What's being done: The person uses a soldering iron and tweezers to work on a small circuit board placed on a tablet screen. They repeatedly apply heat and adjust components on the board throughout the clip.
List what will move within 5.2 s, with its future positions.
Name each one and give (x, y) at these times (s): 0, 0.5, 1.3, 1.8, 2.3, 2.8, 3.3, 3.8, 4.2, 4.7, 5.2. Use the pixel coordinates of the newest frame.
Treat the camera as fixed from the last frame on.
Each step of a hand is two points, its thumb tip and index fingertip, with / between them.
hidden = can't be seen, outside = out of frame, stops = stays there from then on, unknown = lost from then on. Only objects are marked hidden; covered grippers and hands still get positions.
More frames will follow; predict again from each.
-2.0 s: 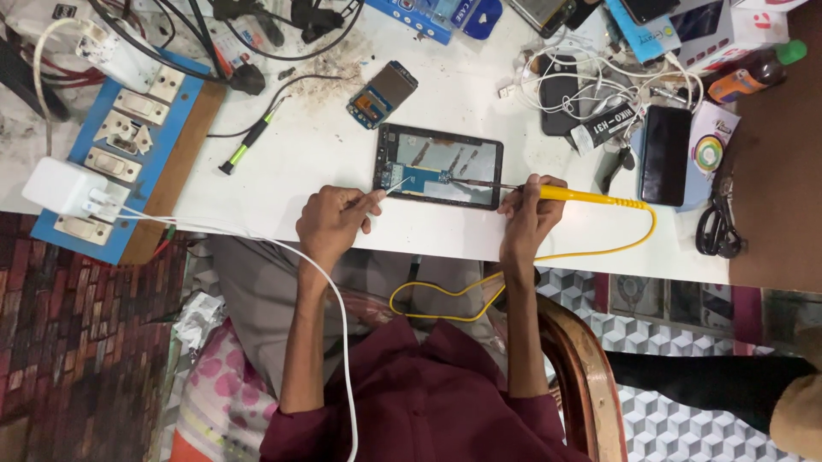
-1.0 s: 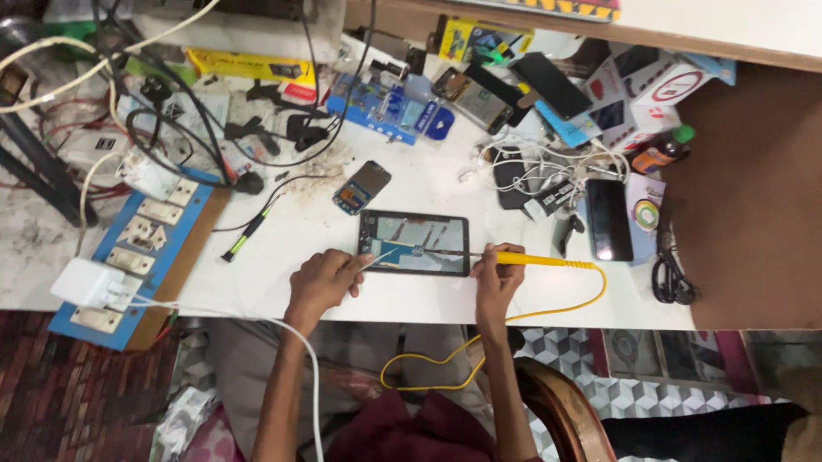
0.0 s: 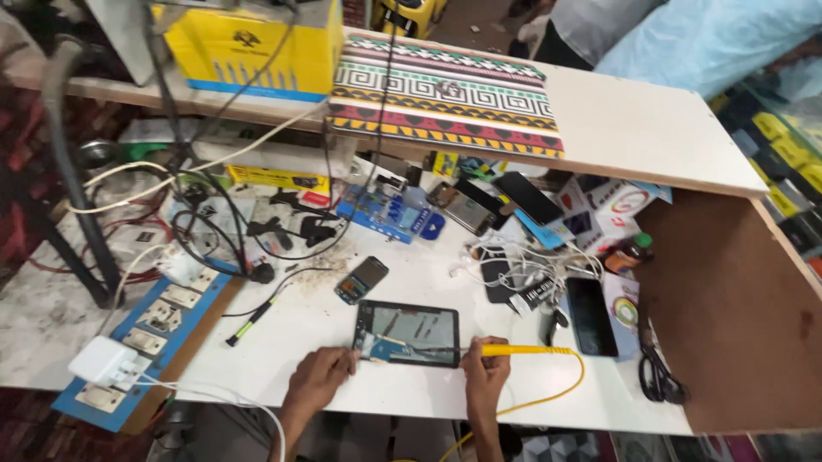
yellow soldering iron: (496, 349) (495, 354) (494, 353) (488, 354) (485, 355) (485, 360) (484, 359) (488, 360) (491, 359) (504, 369) (473, 365)
metal tweezers: (361, 355) (360, 340) (336, 358) (338, 334) (339, 335) (342, 342) (345, 337) (355, 339) (352, 350) (343, 350) (377, 368)
small blue circuit board: (383, 348) (384, 351) (382, 349) (382, 349) (380, 351) (381, 353) (382, 347) (383, 348) (380, 354) (367, 339) (401, 355)
left hand: (351, 353)/(354, 361) (353, 344)/(346, 366) (324, 366)/(332, 372) (315, 340)/(326, 338) (325, 327)/(327, 336) (330, 339)/(327, 348) (341, 333)/(329, 350) (351, 336)/(342, 343) (348, 349)/(347, 360) (339, 354)/(348, 371) (369, 374)/(379, 386)
right hand: (475, 337)/(478, 339) (476, 345)/(478, 348) (475, 348)/(482, 350) (469, 348)/(477, 349) (467, 349)/(476, 351) (466, 351)/(473, 353) (465, 352)/(473, 355) (469, 349)/(474, 355) (476, 349)/(478, 351) (496, 365)/(498, 350) (431, 360)/(455, 345)

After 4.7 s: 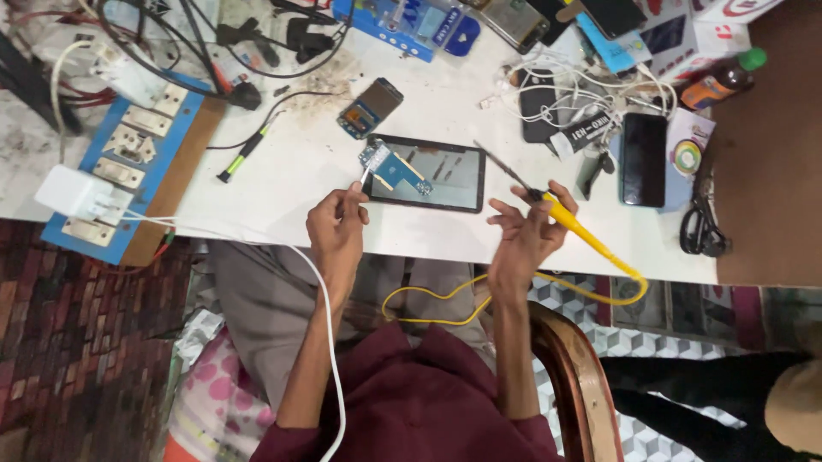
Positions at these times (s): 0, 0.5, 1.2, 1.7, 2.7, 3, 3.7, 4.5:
yellow soldering iron: (556, 209) (519, 203) (504, 212) (507, 181) (537, 201) (534, 202) (533, 203) (548, 211)
metal tweezers: (362, 180) (403, 202) (385, 227) (369, 201) (368, 196) (367, 197) (366, 199) (367, 192)
small blue circuit board: (392, 168) (432, 189) (413, 226) (404, 193) stops
left hand: (358, 184)/(370, 203) (395, 208)/(406, 221) (370, 226)/(369, 239) (361, 199)/(364, 209) (356, 197)/(357, 200) (357, 196)/(358, 198) (359, 201)/(356, 199) (364, 193)/(355, 197)
right hand: (548, 204)/(551, 187) (468, 195)/(500, 179) (450, 213)/(470, 188) (471, 174)/(478, 157) (520, 185)/(517, 188) (515, 186)/(512, 190) (515, 186)/(511, 188) (535, 196)/(532, 193)

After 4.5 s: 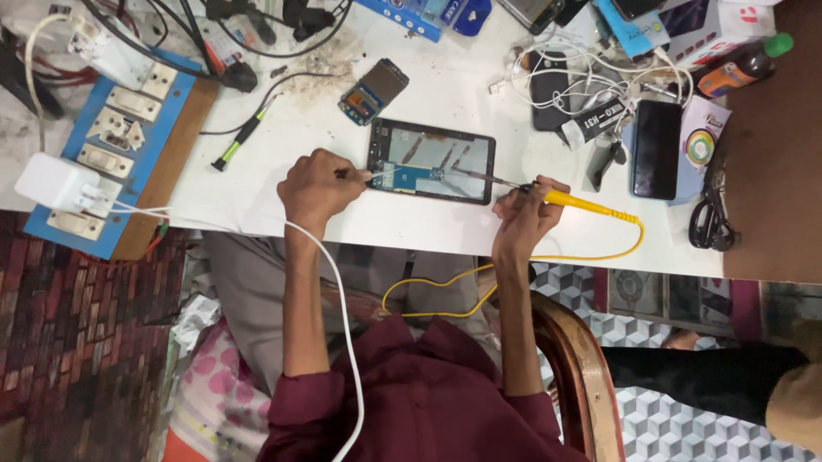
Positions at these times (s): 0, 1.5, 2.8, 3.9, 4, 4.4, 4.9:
yellow soldering iron: (556, 198) (541, 182) stops
right hand: (543, 182)/(539, 179) (520, 168)/(521, 173) (522, 172)/(528, 175) (525, 172)/(526, 171) (519, 173)/(524, 172) stops

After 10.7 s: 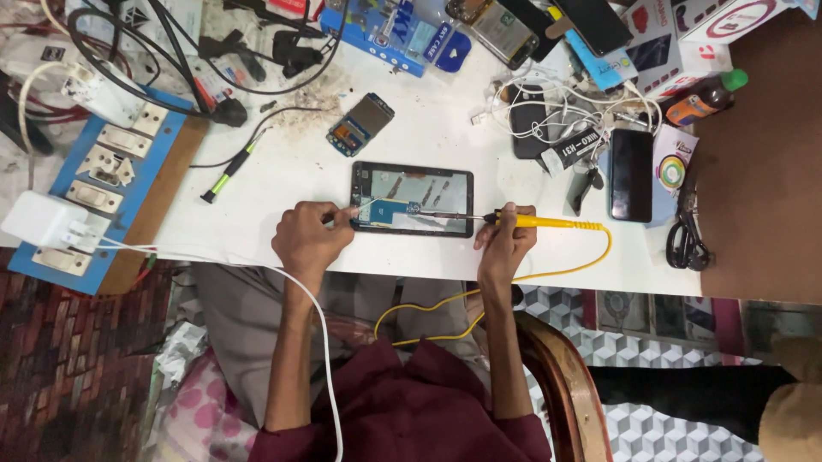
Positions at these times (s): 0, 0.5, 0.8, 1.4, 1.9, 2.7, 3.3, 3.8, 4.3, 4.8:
yellow soldering iron: (523, 221) (526, 222) (523, 220) (524, 221) (526, 220) (526, 220) (522, 219) (524, 219) (523, 219) (507, 200)
right hand: (512, 205)/(505, 216) (514, 206)/(507, 215) (510, 203)/(503, 214) (512, 205)/(505, 214) (513, 203)/(504, 214) (515, 203)/(506, 217) (511, 203)/(503, 215) (514, 204)/(507, 214) (511, 204)/(507, 213) (477, 186)/(486, 201)

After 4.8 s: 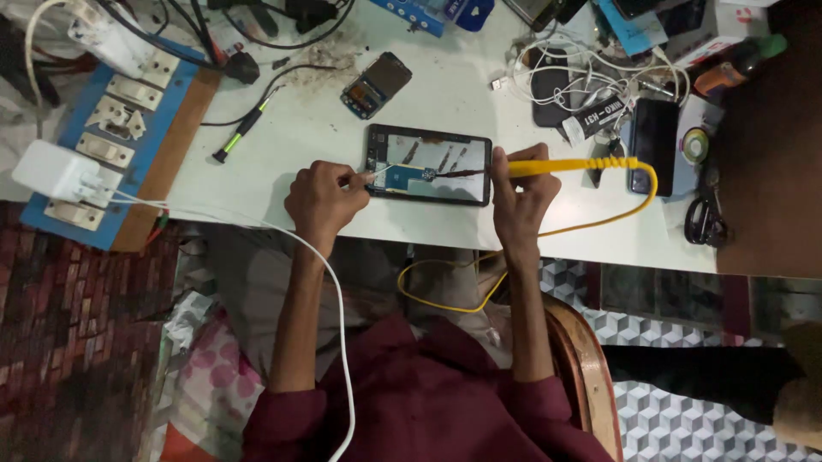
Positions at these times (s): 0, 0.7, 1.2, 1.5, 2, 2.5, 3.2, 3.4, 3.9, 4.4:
yellow soldering iron: (529, 167) (502, 157) (517, 164) (546, 179) (541, 195) (543, 195) (539, 192) (539, 193) (534, 191) (543, 195)
right hand: (498, 150)/(507, 168) (454, 160)/(469, 166) (495, 147)/(495, 168) (538, 164)/(527, 175) (531, 173)/(527, 190) (532, 173)/(527, 188) (527, 173)/(525, 186) (525, 173)/(524, 186) (519, 174)/(520, 187) (533, 175)/(530, 188)

